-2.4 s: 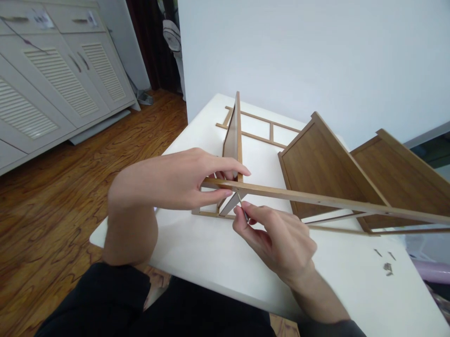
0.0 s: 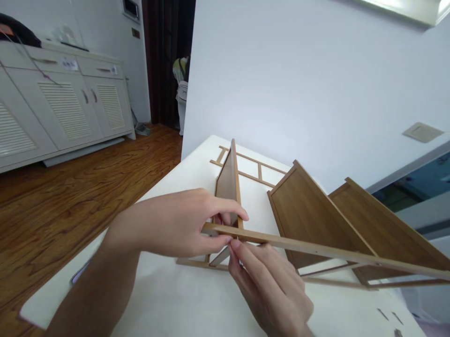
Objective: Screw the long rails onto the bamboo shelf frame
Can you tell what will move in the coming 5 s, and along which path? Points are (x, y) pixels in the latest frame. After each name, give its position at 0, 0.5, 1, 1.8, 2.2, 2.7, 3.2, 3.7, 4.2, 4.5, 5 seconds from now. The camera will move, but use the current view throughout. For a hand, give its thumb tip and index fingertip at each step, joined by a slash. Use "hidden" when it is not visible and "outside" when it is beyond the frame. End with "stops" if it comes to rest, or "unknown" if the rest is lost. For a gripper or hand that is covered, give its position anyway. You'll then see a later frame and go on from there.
silver hex key: hidden hidden (241, 250) (239, 245) (235, 244) (221, 251) (215, 246) (237, 241) (243, 260) (242, 255) (239, 250)
small metal screw: (237, 238) (239, 242) (240, 245) (237, 236) (236, 235) (236, 238) (235, 237) (240, 237) (244, 248) (241, 245) (237, 241)
bamboo shelf frame with long rails: (313, 246) (298, 215) (297, 222) (305, 231) (308, 234) (312, 239) (308, 246) (320, 248) (339, 261) (328, 251) (321, 250)
left hand: (227, 237)/(247, 233) (235, 204)/(246, 221) (223, 240)/(241, 226) (228, 233)/(233, 231) (225, 237)/(239, 230) (233, 225)/(245, 223) (231, 215)/(243, 220) (236, 220)/(240, 223) (237, 227)/(241, 233) (223, 234)/(247, 217) (221, 234)/(243, 213)

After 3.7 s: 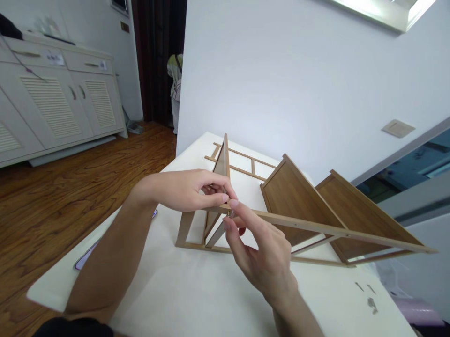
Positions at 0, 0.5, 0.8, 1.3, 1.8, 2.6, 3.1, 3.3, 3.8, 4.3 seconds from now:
silver hex key: (230, 214) (235, 229) (234, 225) (232, 222) (237, 226) (230, 230) (227, 226) (228, 226) (219, 229) (218, 230)
bamboo shelf frame with long rails: (299, 219) (314, 228) (305, 221) (299, 220) (301, 217) (299, 219) (293, 219) (294, 220) stops
left hand: (230, 201)/(233, 205) (230, 205)/(234, 213) (218, 214)/(239, 199) (216, 214)/(235, 196) (214, 213)/(233, 195) (212, 215)/(234, 204) (211, 212)/(235, 199) (212, 212)/(236, 200) (211, 213)/(237, 201) (213, 211)/(233, 202)
right hand: (231, 222)/(229, 198) (239, 225)/(235, 208) (239, 221)/(240, 208) (236, 224)/(238, 208) (247, 223)/(253, 223) (233, 237)/(240, 243) (217, 240)/(216, 245) (216, 241)/(212, 242) (210, 236)/(205, 234) (215, 236)/(206, 227)

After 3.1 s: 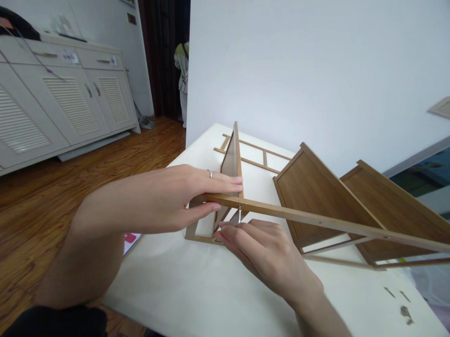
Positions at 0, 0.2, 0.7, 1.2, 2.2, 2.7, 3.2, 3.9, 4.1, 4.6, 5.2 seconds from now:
silver hex key: (238, 221) (238, 221) (228, 224) (227, 225) hidden hidden (240, 218) (252, 222) (250, 225) (249, 224) (241, 225)
bamboo shelf frame with long rails: (320, 216) (321, 217) (319, 219) (321, 221) (320, 220) (329, 225) (326, 217) (326, 210) (325, 214) (325, 215) (324, 220)
left hand: (219, 205)/(246, 191) (220, 206)/(247, 192) (219, 206)/(249, 193) (222, 204)/(244, 195) (222, 197)/(244, 196) (225, 200)/(246, 203) (224, 199)/(247, 202) (225, 201)/(245, 199) stops
right hand: (226, 236)/(225, 242) (225, 237)/(220, 238) (218, 231)/(212, 229) (224, 232)/(214, 222) (219, 213)/(211, 202) (236, 208)/(228, 206) (246, 208)/(238, 199) (266, 226)/(267, 226) (270, 229)/(267, 226) (275, 231)/(263, 223) (255, 250)/(234, 231)

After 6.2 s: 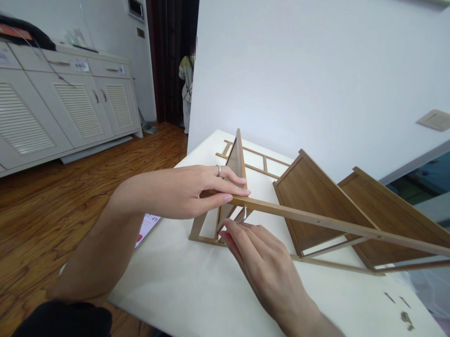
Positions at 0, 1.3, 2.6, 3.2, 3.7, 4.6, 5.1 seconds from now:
silver hex key: (243, 217) (244, 212) hidden hidden hidden (253, 214) (258, 214)
bamboo shelf frame with long rails: (319, 215) (319, 220) (319, 218) (322, 220) (325, 220) (325, 206) (325, 202)
left hand: (232, 197)/(250, 198) (232, 198)/(249, 198) (231, 197)/(250, 198) (226, 199)/(251, 202) (232, 199)/(250, 201) (234, 204)/(248, 199) (236, 205)/(249, 198)
right hand: (233, 236)/(224, 228) (221, 236)/(222, 239) (217, 224)/(211, 215) (234, 205)/(221, 206) (252, 208)/(244, 215) (266, 213)/(268, 216) (272, 215)/(273, 217)

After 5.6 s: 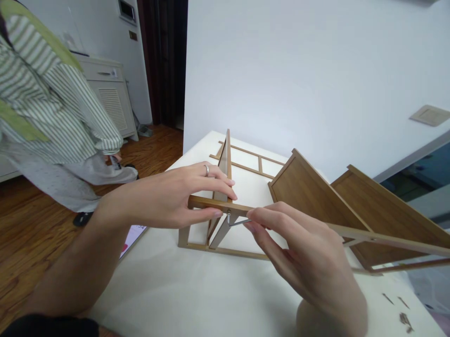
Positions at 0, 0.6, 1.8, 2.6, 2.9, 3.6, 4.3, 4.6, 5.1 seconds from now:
silver hex key: (239, 223) (239, 223) (240, 227) (234, 230) (230, 228) (230, 228) (226, 225) stops
bamboo shelf frame with long rails: (314, 212) (315, 214) (314, 218) stops
right hand: (253, 226)/(247, 223) (254, 224)/(245, 222) (259, 234)/(262, 245) (242, 239)/(249, 262) (239, 238)/(241, 258) (237, 233)/(246, 260) (215, 236)/(225, 255) (218, 225)/(227, 254) (218, 223)/(220, 258)

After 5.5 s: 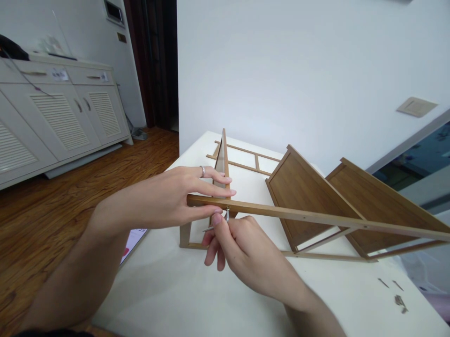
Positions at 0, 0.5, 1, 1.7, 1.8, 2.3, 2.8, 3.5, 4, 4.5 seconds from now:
silver hex key: (213, 227) (208, 223) (208, 219) (223, 219) (220, 219) (220, 219) (218, 218) (223, 221) (227, 223) (228, 225)
left hand: (220, 209)/(236, 201) (219, 208)/(234, 201) (220, 199)/(233, 202) (213, 214)/(234, 201) (213, 215)/(234, 201) (213, 214)/(236, 201) (213, 214)/(235, 199) (214, 223)/(234, 200) (210, 212)/(234, 205) (211, 210)/(236, 204)
right hand: (209, 216)/(207, 266) (213, 205)/(188, 248) (223, 203)/(175, 238) (219, 212)/(180, 254) (203, 228)/(171, 225) (166, 279)/(163, 290) (223, 233)/(217, 227) (215, 217)/(198, 192) (210, 217)/(192, 214) (206, 214)/(195, 216)

